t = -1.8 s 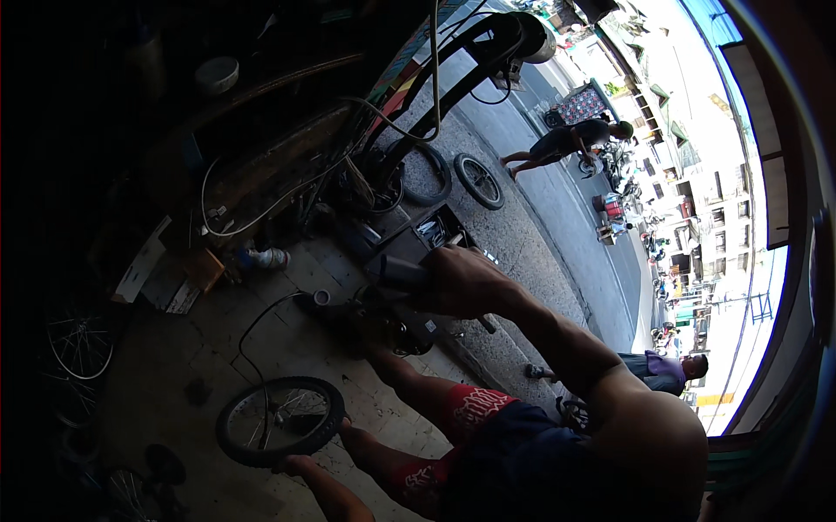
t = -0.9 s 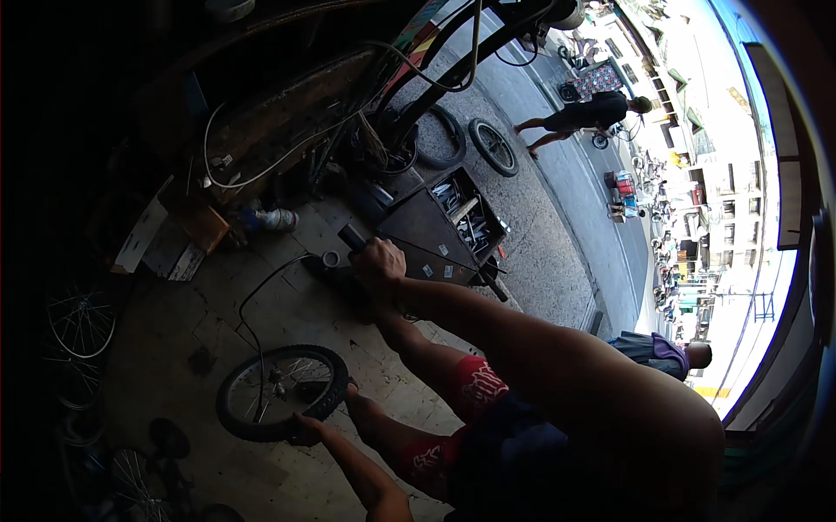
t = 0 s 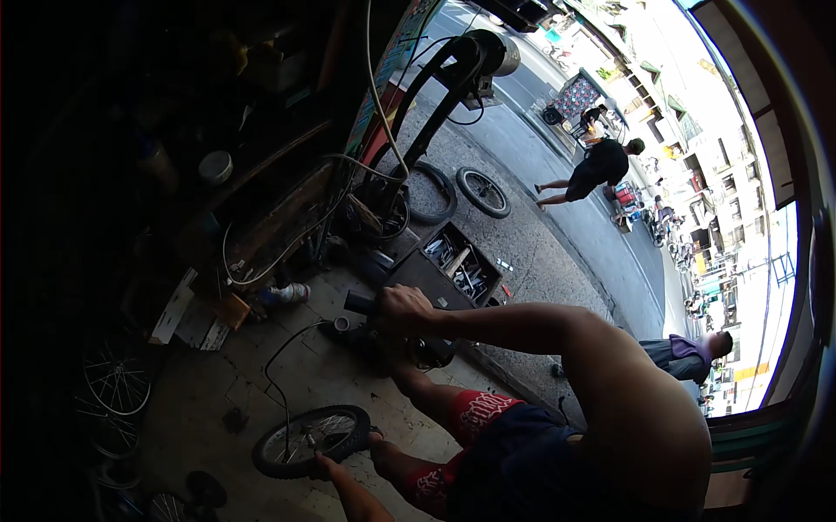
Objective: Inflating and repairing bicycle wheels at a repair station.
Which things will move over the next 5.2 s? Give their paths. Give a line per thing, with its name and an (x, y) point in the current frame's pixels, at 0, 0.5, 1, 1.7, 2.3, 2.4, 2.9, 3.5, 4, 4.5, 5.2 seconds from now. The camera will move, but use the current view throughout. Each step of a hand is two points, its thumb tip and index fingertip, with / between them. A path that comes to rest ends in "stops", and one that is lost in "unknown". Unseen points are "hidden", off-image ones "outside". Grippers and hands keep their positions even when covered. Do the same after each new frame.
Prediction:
small bicycle wheel with knobby black tire: (310, 441) (307, 436) (325, 434) (329, 443) (340, 449) (342, 448) (358, 447) (364, 436) (365, 436) (348, 449) (320, 458)
black floor pump with gauge and hose: (361, 317) (348, 321) (354, 322) (353, 341) (350, 341) (349, 341) (347, 358) (358, 337) (359, 338) (345, 367) (355, 335)
left hand: (338, 451)/(333, 459) (305, 445)/(301, 460) (325, 444)/(324, 453) (354, 454)/(357, 462) (367, 490)/(373, 476) (374, 492)/(374, 476) (398, 480)/(392, 472) (410, 465)/(404, 456) (411, 465)/(405, 457) (384, 489)/(384, 484) (343, 493)/(351, 494)
right hand: (383, 314)/(391, 311) (365, 328)/(375, 326) (365, 331)/(373, 330) (378, 325)/(386, 313) (359, 327)/(368, 314) (358, 328)/(365, 313) (418, 322)/(405, 315) (383, 303)/(392, 300) (375, 312)/(382, 307) (407, 342)/(413, 338) (375, 305)/(382, 310)

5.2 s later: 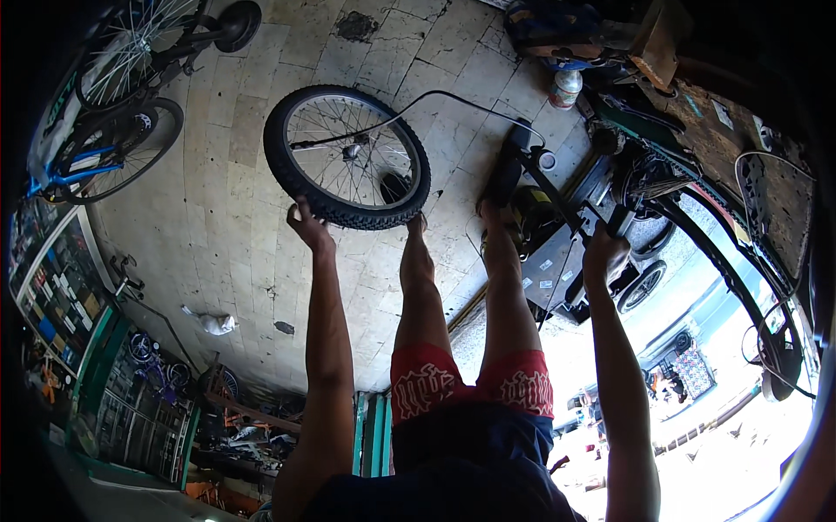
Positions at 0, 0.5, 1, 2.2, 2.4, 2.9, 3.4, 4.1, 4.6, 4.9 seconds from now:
small bicycle wheel with knobby black tire: (349, 155) (360, 171) (350, 170) (364, 152) (399, 163) (427, 185) (419, 185) (390, 140) (400, 106) (408, 126)
black floor pump with gauge and hose: (558, 200) (554, 205) (564, 212) (549, 198) (553, 219) (560, 211) (557, 196) (561, 231) (564, 213) (553, 196)
left hand: (306, 202)/(306, 209) (335, 205)/(326, 207) (303, 190)/(303, 194) (330, 158)/(341, 173) (425, 199)/(407, 196) (472, 241)/(463, 231) (451, 248)/(449, 236) (399, 126)/(382, 146) (401, 115)/(379, 123) (387, 193)/(357, 175)
right hand: (602, 232)/(597, 243) (600, 265)/(604, 280) (628, 285)/(631, 302) (595, 230)/(595, 245) (629, 287)/(629, 296) (655, 270)/(651, 284) (614, 221)/(611, 232) (657, 357)/(665, 358) (614, 257)/(616, 266) (594, 224)/(599, 236)

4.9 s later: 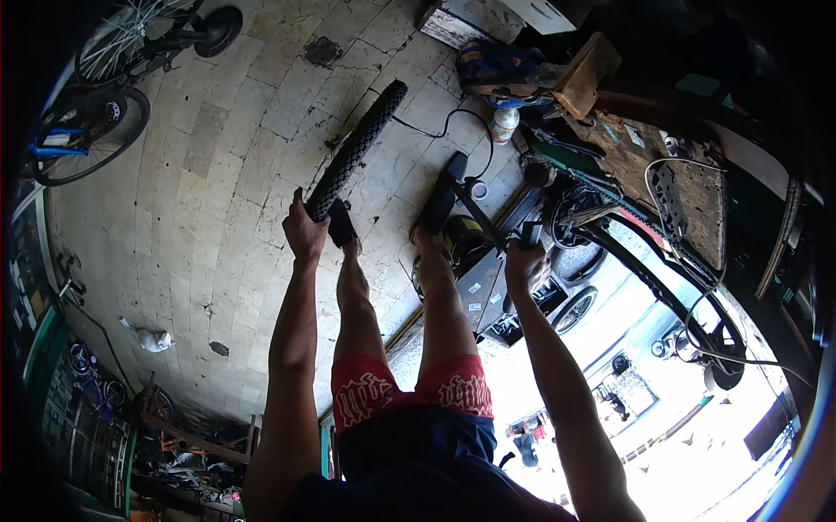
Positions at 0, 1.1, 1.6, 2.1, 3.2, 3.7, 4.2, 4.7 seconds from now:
small bicycle wheel with knobby black tire: (355, 150) (339, 170) (335, 199) (326, 197) (333, 242) (339, 242) (363, 249) (358, 272)
black floor pump with gauge and hose: (481, 219) (494, 237) (486, 223) (513, 257) (492, 230) (561, 326) (510, 244) (500, 233)
left hand: (330, 211)/(304, 192) (335, 233)/(309, 213) (332, 231)/(300, 216) (326, 241)/(308, 240) (321, 299)/(311, 294) (326, 284)/(313, 277) (333, 303)/(326, 295) (340, 332)/(331, 326)
right hand: (519, 244)/(524, 255) (540, 268)/(543, 278) (515, 236)/(523, 247) (569, 354)/(571, 356) (503, 244)/(506, 248) (571, 392)/(576, 393) (507, 264)/(514, 271) (504, 248)/(509, 259)

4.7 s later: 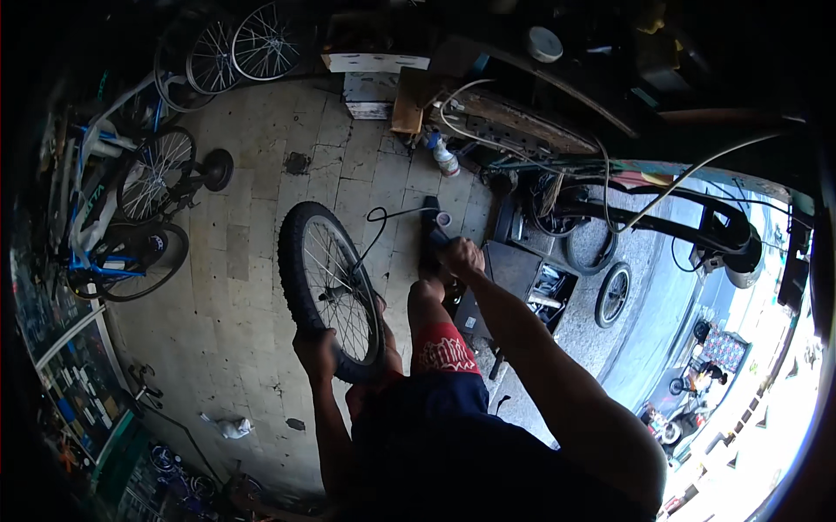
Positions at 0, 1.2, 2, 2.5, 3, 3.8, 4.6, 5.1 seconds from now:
small bicycle wheel with knobby black tire: (332, 292) (329, 290) (326, 285) (328, 292) (329, 299) (311, 299) (314, 306) (321, 279)
left hand: (329, 333)/(325, 332) (329, 322)/(323, 323) (326, 305)/(318, 304) (325, 318)/(317, 317) (328, 330)/(322, 329) (293, 312)/(295, 319) (262, 327)/(281, 321) (248, 312)/(270, 311)
right hand: (447, 248)/(460, 256) (441, 247)/(454, 252) (462, 266)/(475, 273) (455, 243)/(462, 255) (457, 243)/(467, 254) (454, 253)/(465, 246) (443, 251)/(448, 242) (489, 279)/(491, 277)

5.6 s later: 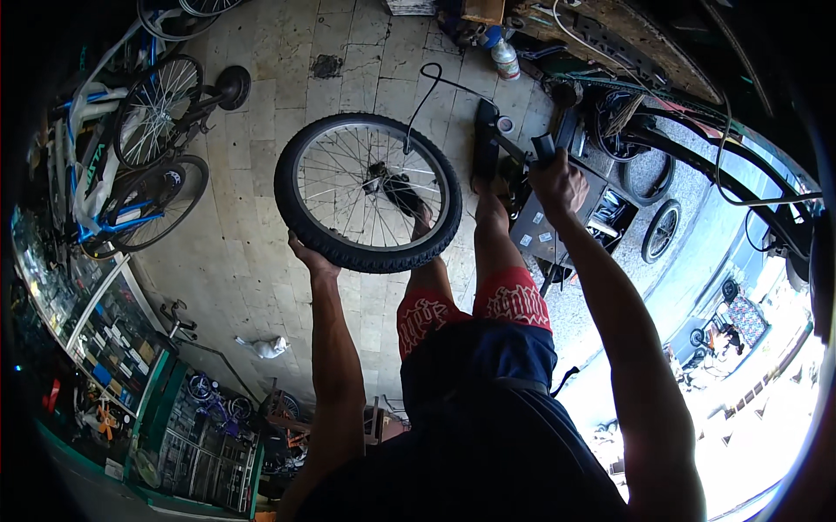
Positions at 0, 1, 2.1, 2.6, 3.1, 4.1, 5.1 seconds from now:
small bicycle wheel with knobby black tire: (368, 191) (402, 181) (384, 152) (368, 171) (366, 165) (370, 167) (377, 163)
left hand: (290, 230)/(316, 227) (460, 197)/(440, 199) (400, 169)/(379, 164) (369, 213)/(346, 208) (356, 183)/(333, 189) (361, 188)/(346, 193) (374, 185)/(374, 193)
right hand: (540, 163)/(555, 167) (578, 206)/(580, 211) (537, 169)/(545, 168) (520, 156)/(533, 153) (582, 201)/(584, 206) (522, 156)/(534, 155) (535, 161)/(552, 162)

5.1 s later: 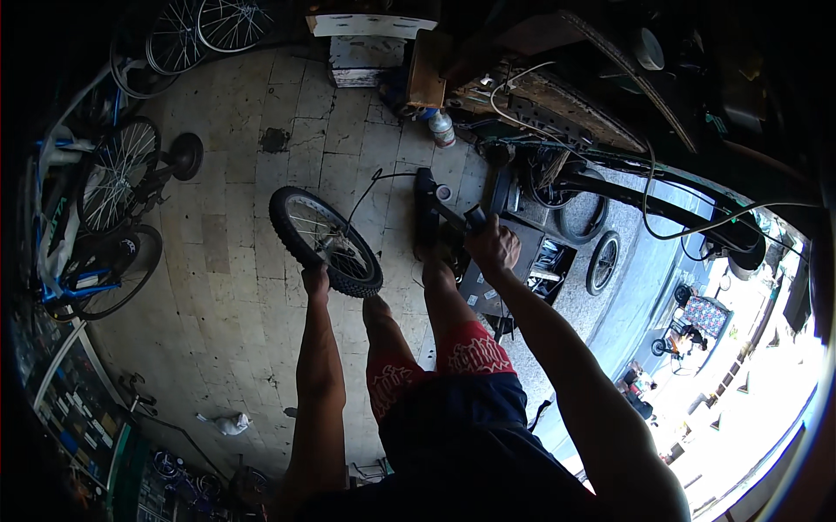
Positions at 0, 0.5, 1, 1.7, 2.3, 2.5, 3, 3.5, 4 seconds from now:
small bicycle wheel with knobby black tire: (325, 241) (327, 242) (323, 247) (318, 244) (310, 248) (308, 246) (299, 240) stops
black floor pump with gauge and hose: (449, 215) (448, 216) (459, 238) (449, 215) stops
left hand: (324, 263)/(324, 271) (326, 263)/(328, 269) (320, 274)/(321, 282) (299, 271)/(305, 274) (281, 279)/(291, 278) (281, 278)/(293, 275) (275, 272)/(286, 271) (270, 266)/(282, 265) (267, 259)/(278, 258)
right hand: (475, 231)/(490, 230) (463, 222)/(474, 224) (529, 295)/(531, 293) (465, 217)/(483, 221) (421, 231)/(424, 223) (350, 239)/(348, 234) (340, 234)/(341, 232) (350, 236)/(351, 235) (406, 250)/(407, 246)

